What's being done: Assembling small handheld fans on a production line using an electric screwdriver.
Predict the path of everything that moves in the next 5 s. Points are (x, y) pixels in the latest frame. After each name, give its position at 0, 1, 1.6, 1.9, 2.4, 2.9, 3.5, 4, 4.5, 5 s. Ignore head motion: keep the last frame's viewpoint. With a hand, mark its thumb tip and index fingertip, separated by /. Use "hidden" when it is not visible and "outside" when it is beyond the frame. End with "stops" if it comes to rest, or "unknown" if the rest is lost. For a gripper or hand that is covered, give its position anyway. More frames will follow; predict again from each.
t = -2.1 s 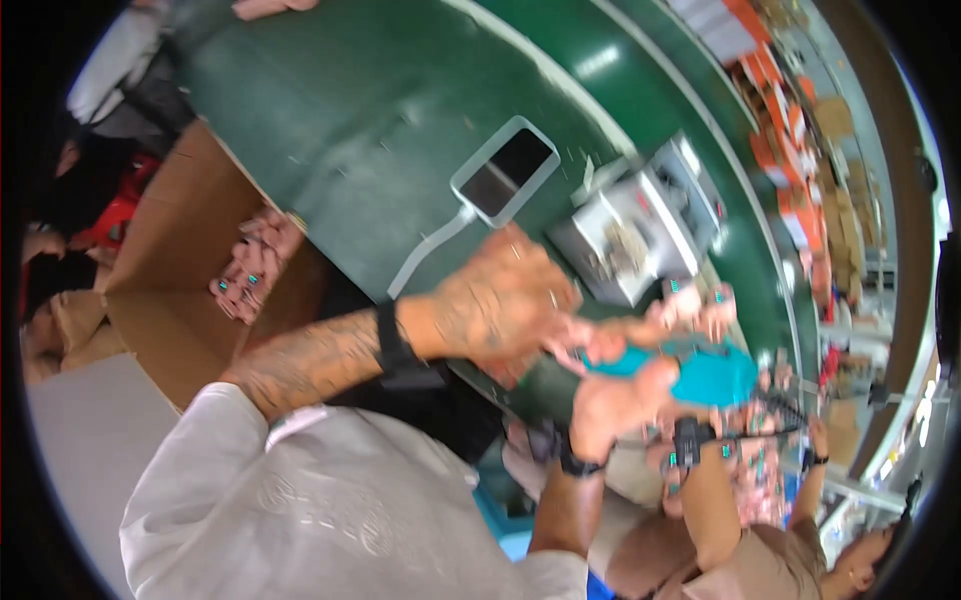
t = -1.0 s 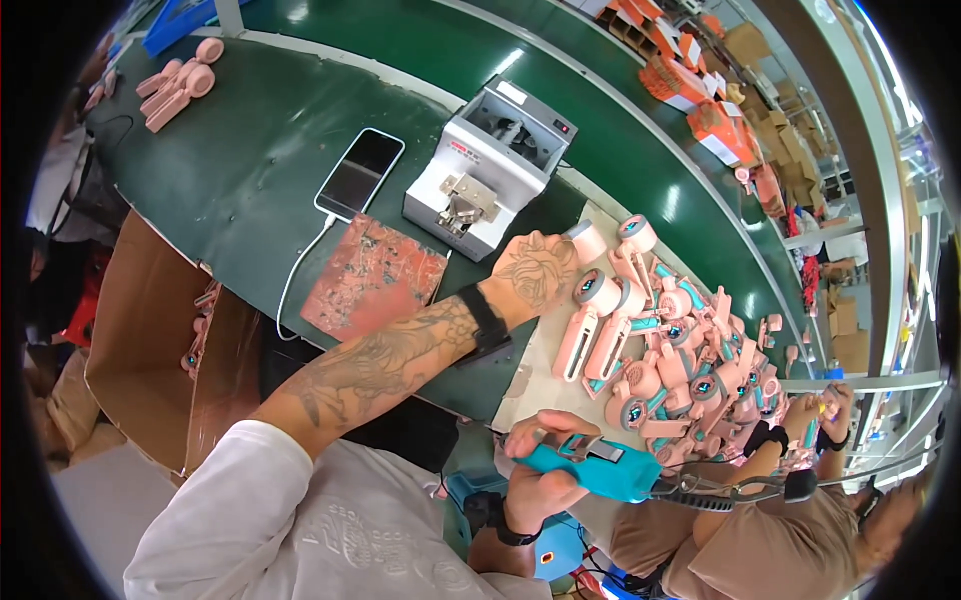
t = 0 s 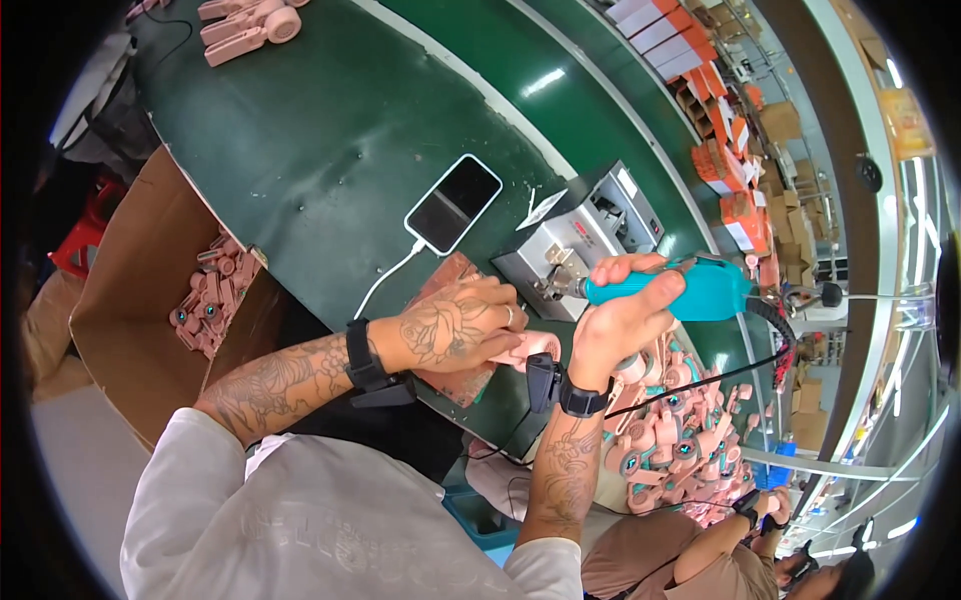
teal electric screwdriver: (673, 289) (636, 338) (674, 306) (660, 276) (645, 367) (632, 375) (643, 488) (637, 465) (655, 505) (652, 491)
pink handheld fan: (521, 348) (522, 353) (524, 347) (523, 346) (522, 347) (525, 347) (344, 169) (243, 79) stops
pink handheld fan: (615, 383) (615, 383) (615, 383) (615, 383) (615, 383) (615, 383) (615, 383) (615, 383) (614, 371) (583, 396)
left hand: (511, 342)/(512, 331) (509, 342)/(511, 330) (512, 345)/(517, 330) (513, 346)/(521, 327) (511, 335)/(512, 329) (515, 338)/(517, 328) (354, 203)/(352, 175) (471, 274)/(483, 241) (612, 405)/(605, 371) (554, 402)/(570, 391)
right hand: (688, 282)/(637, 266) (652, 335)/(597, 316) (690, 297)/(629, 283) (667, 257)/(614, 261) (665, 375)/(609, 342) (629, 366)/(586, 348) (640, 523)/(619, 447) (646, 484)/(624, 442) (656, 523)/(633, 468) (657, 508)/(637, 444)

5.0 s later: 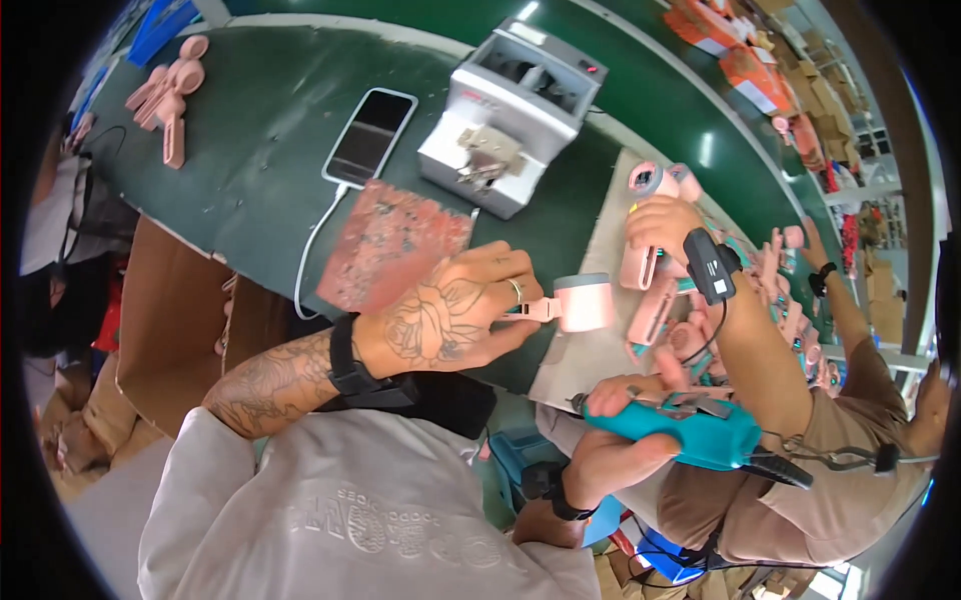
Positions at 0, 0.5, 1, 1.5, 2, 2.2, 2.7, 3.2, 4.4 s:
teal electric screwdriver: (676, 426) (627, 169) (560, 110) (561, 194) (545, 185) (591, 141) (569, 142) (553, 234) (635, 435)
pink handheld fan: (563, 304) (469, 268) (470, 260) (470, 268) (468, 271) (477, 265) (476, 264) (479, 264) (183, 112)
left hand: (528, 319)/(541, 300) (447, 265)/(455, 243) (451, 261)/(454, 248) (451, 262)/(451, 247) (450, 259)/(453, 240) (451, 262)/(455, 242) (448, 258)/(452, 243) (449, 257)/(452, 241) (518, 250)/(499, 214)
right hand: (674, 455)/(654, 358) (674, 162)/(576, 153) (550, 86)/(518, 117) (570, 175)/(522, 187) (529, 176)/(505, 186) (589, 113)/(537, 142) (568, 122)/(523, 150) (553, 233)/(518, 233) (617, 476)/(596, 368)

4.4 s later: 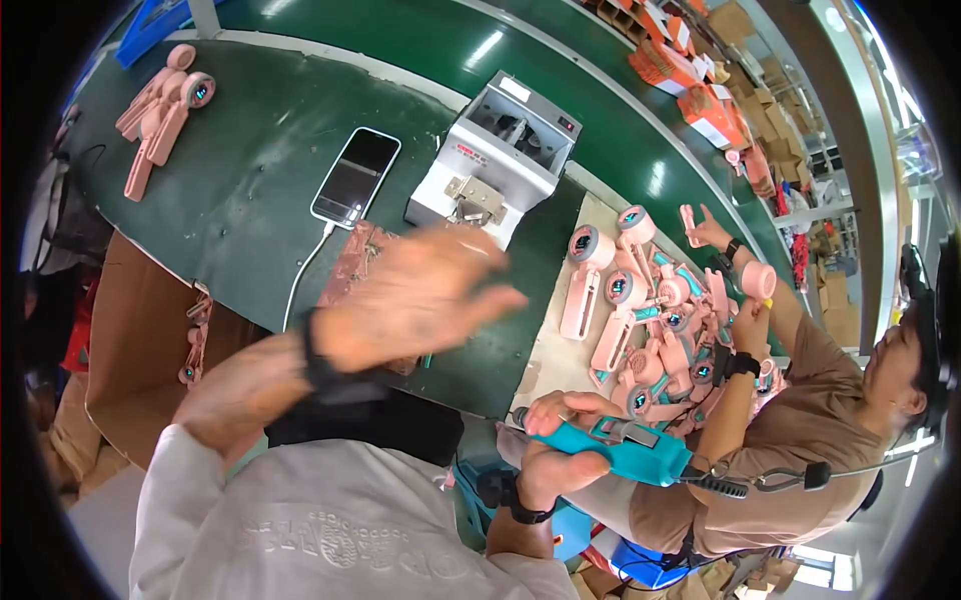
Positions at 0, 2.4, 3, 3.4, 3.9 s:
teal electric screwdriver: (613, 446) (542, 249) (573, 177) (557, 187) (555, 286)
pink handheld fan: (583, 277) (434, 303) stops
left hand: (499, 292)/(481, 258) (434, 309)/(441, 283) (428, 314)/(437, 289) (434, 302)/(433, 285) (434, 298)/(437, 281)
right hand: (602, 480)/(573, 392) (531, 238)/(500, 239) (566, 156)/(525, 180) (545, 164)/(509, 191) (550, 278)/(509, 278)

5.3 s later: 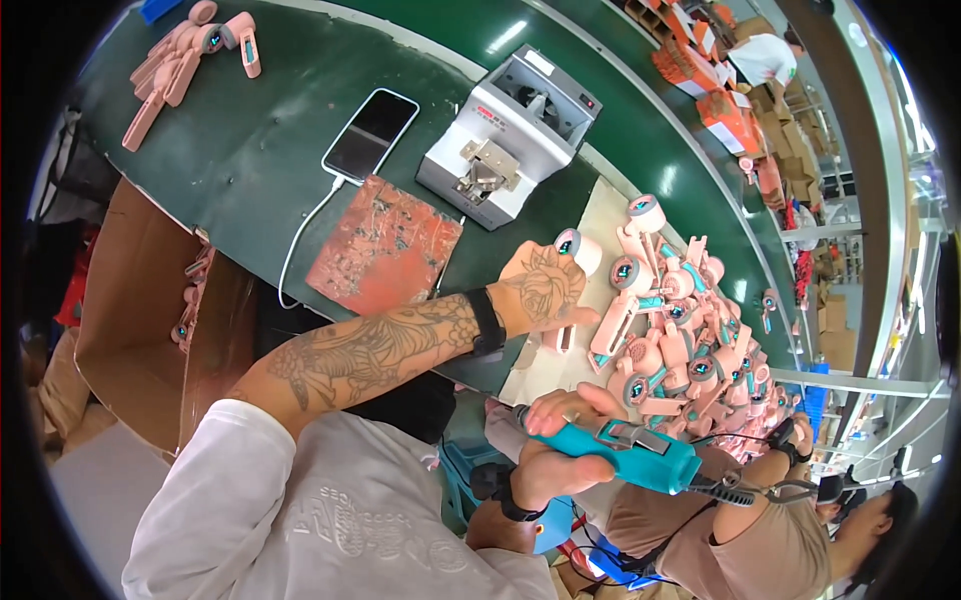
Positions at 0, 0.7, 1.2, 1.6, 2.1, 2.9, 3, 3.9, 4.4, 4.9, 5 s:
teal electric screwdriver: (619, 449) (624, 386) (608, 178) (622, 318) (584, 214) stops
pink handheld fan: (571, 277) (481, 276) (473, 272) (456, 268) (411, 285) (406, 281) (403, 281) (402, 292) (403, 288) (384, 272) (394, 272)
pink fan handle cover: hidden hidden hidden hidden hidden (471, 332) (460, 339) (478, 282) (448, 282) (454, 312) (470, 322)
left hand: (588, 319)/(559, 286) (458, 303)/(461, 277) (449, 295)/(457, 266) (431, 301)/(442, 268) (389, 299)/(409, 289) (379, 275)/(432, 283) (379, 277)/(429, 287) (399, 327)/(420, 315) (397, 332)/(414, 327) (374, 271)/(418, 273) (374, 267)/(424, 272)
right hand: (608, 485)/(588, 378) (643, 408)/(588, 347) (644, 170)/(570, 161) (645, 317)/(635, 259) (443, 341)/(490, 296) (439, 319)/(472, 286) (428, 321)/(443, 297) (431, 274)/(455, 232) (392, 292)/(430, 231) (438, 304)/(487, 243) (443, 321)/(504, 266)

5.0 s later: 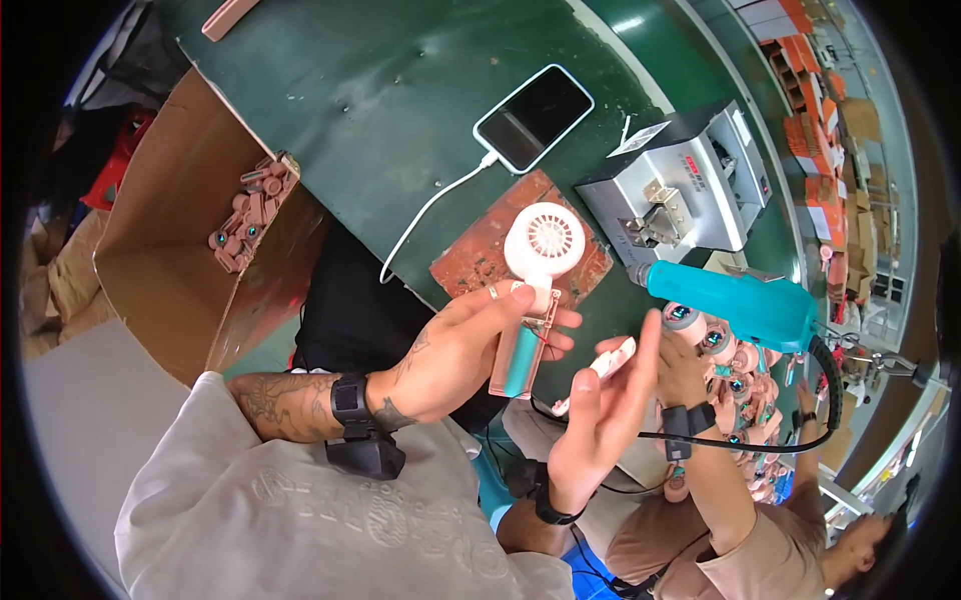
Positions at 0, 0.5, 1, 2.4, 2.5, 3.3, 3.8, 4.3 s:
teal electric screwdriver: (731, 304) (731, 304) (731, 304) (731, 304) (731, 304) (717, 315) (715, 419) (713, 398)
pink handheld fan: (535, 292) (547, 289) (538, 275) (542, 261) (545, 273) (575, 321) (569, 334) (574, 320)
pink fan handle cover: (599, 372) (548, 346) (535, 330) (535, 329) (528, 338) hidden hidden hidden
left hand: (520, 285)/(562, 299) (508, 278)/(565, 299) (541, 324)/(556, 308) (548, 284)/(579, 280) (552, 302)/(575, 291) (551, 337)/(557, 317) (538, 333)/(561, 305) (538, 321)/(549, 293)
right hand: (579, 368)/(642, 321) (516, 335)/(579, 307) (508, 318)/(568, 295) (544, 358)/(506, 356) (559, 367)/(528, 345) (691, 306)/(706, 285) (691, 403)/(714, 367) (693, 388)/(706, 350)

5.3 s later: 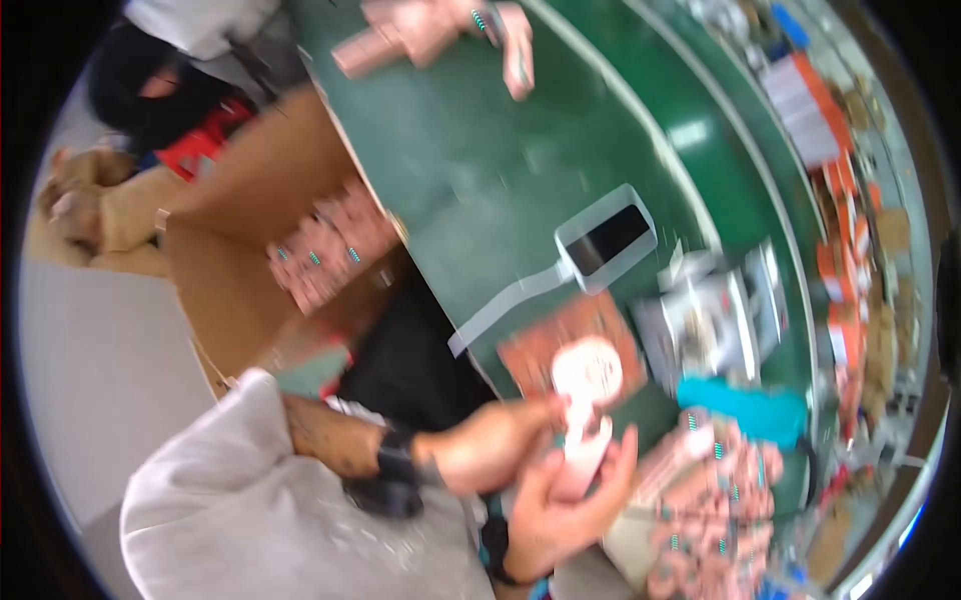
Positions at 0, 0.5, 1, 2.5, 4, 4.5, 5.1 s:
pink handheld fan: (583, 408) (573, 416) (581, 417) (600, 425) (582, 409) stops
pink fan handle cover: (580, 457) (570, 495) (593, 484) (600, 495) (589, 489) (602, 481) (584, 482)
left hand: (562, 398)/(590, 419) (567, 413)/(577, 448) (574, 406)/(583, 445) (554, 452)/(589, 419) (565, 434)/(578, 393) (552, 439)/(578, 398) (543, 441)/(569, 394)
right hand: (563, 453)/(637, 433) (565, 455)/(575, 444) (564, 453)/(581, 438) (569, 459)/(589, 447) (575, 449)/(593, 438) (576, 446)/(601, 435) (572, 442)/(589, 425)

